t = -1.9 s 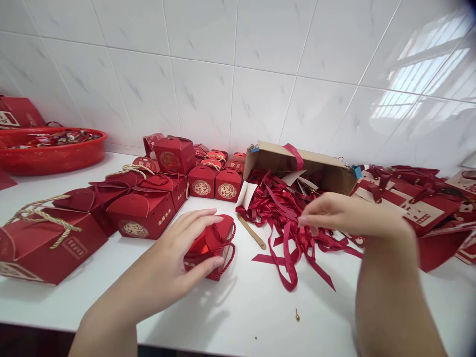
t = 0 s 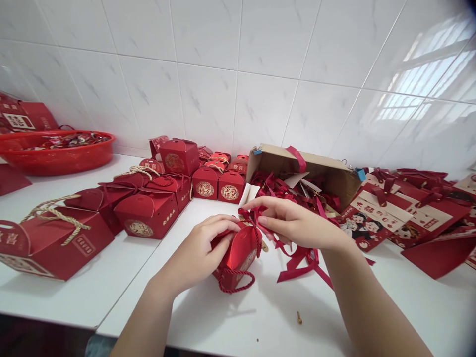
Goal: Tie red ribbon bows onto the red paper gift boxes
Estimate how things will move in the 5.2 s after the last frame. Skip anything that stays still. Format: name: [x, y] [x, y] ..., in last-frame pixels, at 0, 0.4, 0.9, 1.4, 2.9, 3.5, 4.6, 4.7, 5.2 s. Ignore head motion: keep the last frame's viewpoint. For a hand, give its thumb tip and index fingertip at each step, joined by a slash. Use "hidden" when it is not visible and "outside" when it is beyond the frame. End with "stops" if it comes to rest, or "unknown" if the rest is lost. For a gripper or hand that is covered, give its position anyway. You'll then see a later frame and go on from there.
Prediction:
small red gift box with cord handle: [237, 256] [236, 257] [235, 258] [236, 258] [229, 255] [234, 268] stops
red satin ribbon: [260, 224] [256, 233] [254, 232] [252, 232] hidden [257, 258] [215, 230] [226, 235] [233, 240]
left hand: [234, 234]/[246, 236] [238, 236]/[248, 233] [237, 235]/[251, 231] [236, 236]/[247, 241] [213, 218]/[214, 215] [214, 223]/[216, 209] [155, 200]/[105, 166] [191, 213]/[180, 189] [203, 225]/[206, 217]
right hand: [257, 221]/[241, 211] [249, 235]/[235, 218] [250, 242]/[235, 217] [245, 238]/[233, 219] unknown

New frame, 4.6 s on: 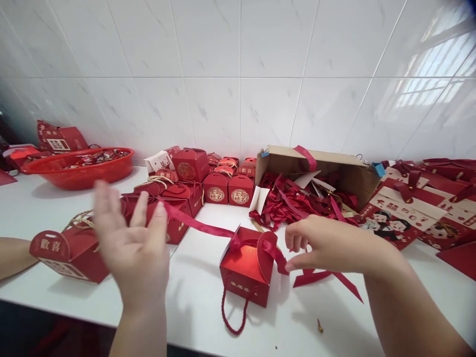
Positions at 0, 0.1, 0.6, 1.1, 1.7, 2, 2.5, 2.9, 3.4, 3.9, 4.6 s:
red satin ribbon: [227, 234] [238, 239] [244, 243] [247, 243] [247, 238] [246, 242] [245, 245] [248, 240] [267, 244] [289, 246] [295, 178]
left hand: [169, 208]/[126, 180] [203, 218]/[192, 196] [215, 230]/[217, 221] [202, 245]/[210, 241] [201, 223]/[198, 224] [211, 219]/[206, 205] [222, 200]/[223, 187] [226, 166]/[232, 149] [252, 176]/[255, 147] [256, 164]/[262, 135] [295, 169]/[261, 124]
right hand: [284, 262]/[296, 254] [277, 264]/[288, 254] [271, 251]/[290, 252] [287, 266]/[303, 258] [292, 242]/[312, 246] [285, 225]/[302, 244] [300, 192]/[276, 183] [290, 196]/[279, 168] [311, 188]/[301, 153] [326, 175]/[310, 154] [312, 173]/[297, 168]

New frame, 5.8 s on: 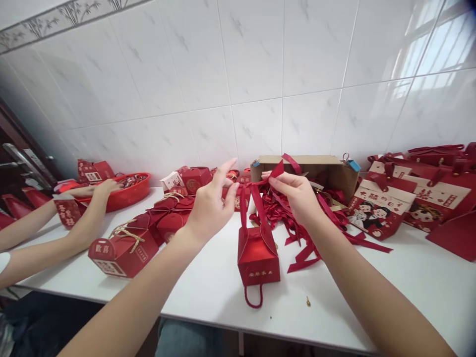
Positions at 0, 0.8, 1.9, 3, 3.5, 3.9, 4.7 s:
small red gift box with cord handle: [258, 256] [258, 256] [260, 253] [265, 269] stops
red satin ribbon: [253, 188] [253, 235] [256, 239] [265, 239] [261, 246] [261, 246] [264, 233]
left hand: [236, 186]/[234, 162] [233, 239]/[234, 219] [247, 245]/[235, 250] [262, 232]/[262, 235] [243, 241]/[242, 261] [244, 252]/[238, 253] [278, 221]/[275, 216]
right hand: [270, 180]/[265, 183] [280, 217]/[282, 219] [271, 237]/[285, 246] [264, 242]/[261, 237] [263, 239]/[261, 243] [264, 239]/[263, 241] [261, 245]/[259, 255]

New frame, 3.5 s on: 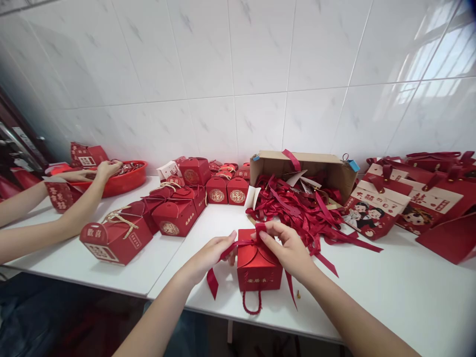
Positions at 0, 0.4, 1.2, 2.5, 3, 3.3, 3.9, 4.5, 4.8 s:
small red gift box with cord handle: [259, 262] [259, 262] [257, 263] [257, 263] [258, 262] [254, 261] [246, 275] [242, 273] [243, 272]
red satin ribbon: [256, 239] [255, 239] [260, 227] [256, 234] [255, 234] [253, 235] [253, 248] [250, 252] [247, 252]
left hand: [238, 233]/[235, 253] [238, 244]/[232, 245] [274, 216]/[272, 210] [255, 239]/[254, 237] [252, 234]/[252, 235] [250, 234]/[245, 234] [244, 246]/[246, 247] [243, 247]/[245, 249] [240, 244]/[244, 247]
right hand: [258, 232]/[256, 236] [259, 232]/[257, 234] [256, 238]/[253, 247] [260, 234]/[259, 232] [254, 240]/[253, 247] [252, 240]/[248, 247] [256, 247]/[253, 245] [245, 237]/[244, 229] [260, 244]/[246, 251]

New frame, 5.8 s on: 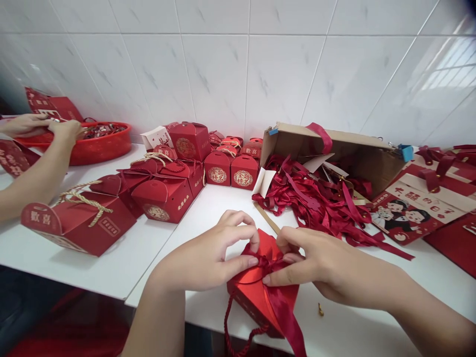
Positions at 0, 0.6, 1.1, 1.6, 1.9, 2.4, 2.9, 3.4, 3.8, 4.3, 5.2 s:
small red gift box with cord handle: [263, 286] [267, 291] [272, 287] [273, 284] [273, 284] [279, 282] [277, 282] [278, 281] [281, 281] [285, 281] [278, 270]
red satin ribbon: [266, 265] [276, 271] [281, 256] [283, 255] [284, 252] [286, 258] [285, 258] [285, 256] [288, 253] [291, 254] [285, 247]
left hand: [256, 259]/[255, 260] [283, 250]/[269, 255] [286, 244]/[270, 251] [286, 249]/[272, 253] [285, 248]/[275, 253] [292, 251]/[277, 255] [291, 251]/[278, 254] [292, 254]/[278, 257] [294, 254]/[278, 258] [293, 258]/[270, 255] [290, 248]/[272, 250]
right hand: [305, 264]/[262, 286] [298, 261]/[273, 286] [289, 234]/[292, 236] [296, 228]/[291, 230] [296, 252]/[298, 249] [298, 252]/[306, 254] [297, 255]/[319, 262] [292, 253]/[309, 261] [297, 238]/[323, 247] [299, 243]/[326, 246] [313, 251]/[314, 258]

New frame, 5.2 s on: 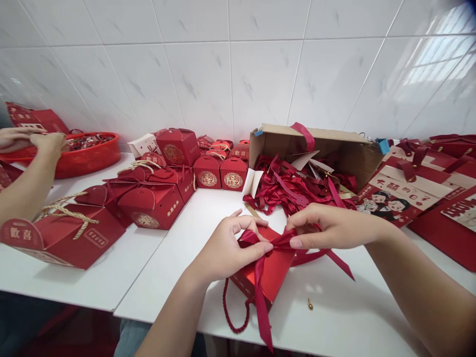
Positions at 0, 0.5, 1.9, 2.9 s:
red satin ribbon: [269, 245] [270, 247] [257, 240] [260, 246]
left hand: [274, 246]/[256, 249] [273, 248]/[250, 248] [258, 219]/[247, 239] [239, 199]/[241, 201]
right hand: [292, 247]/[297, 254] [294, 240]/[311, 250] [261, 243]/[265, 247] [265, 251]/[262, 250]

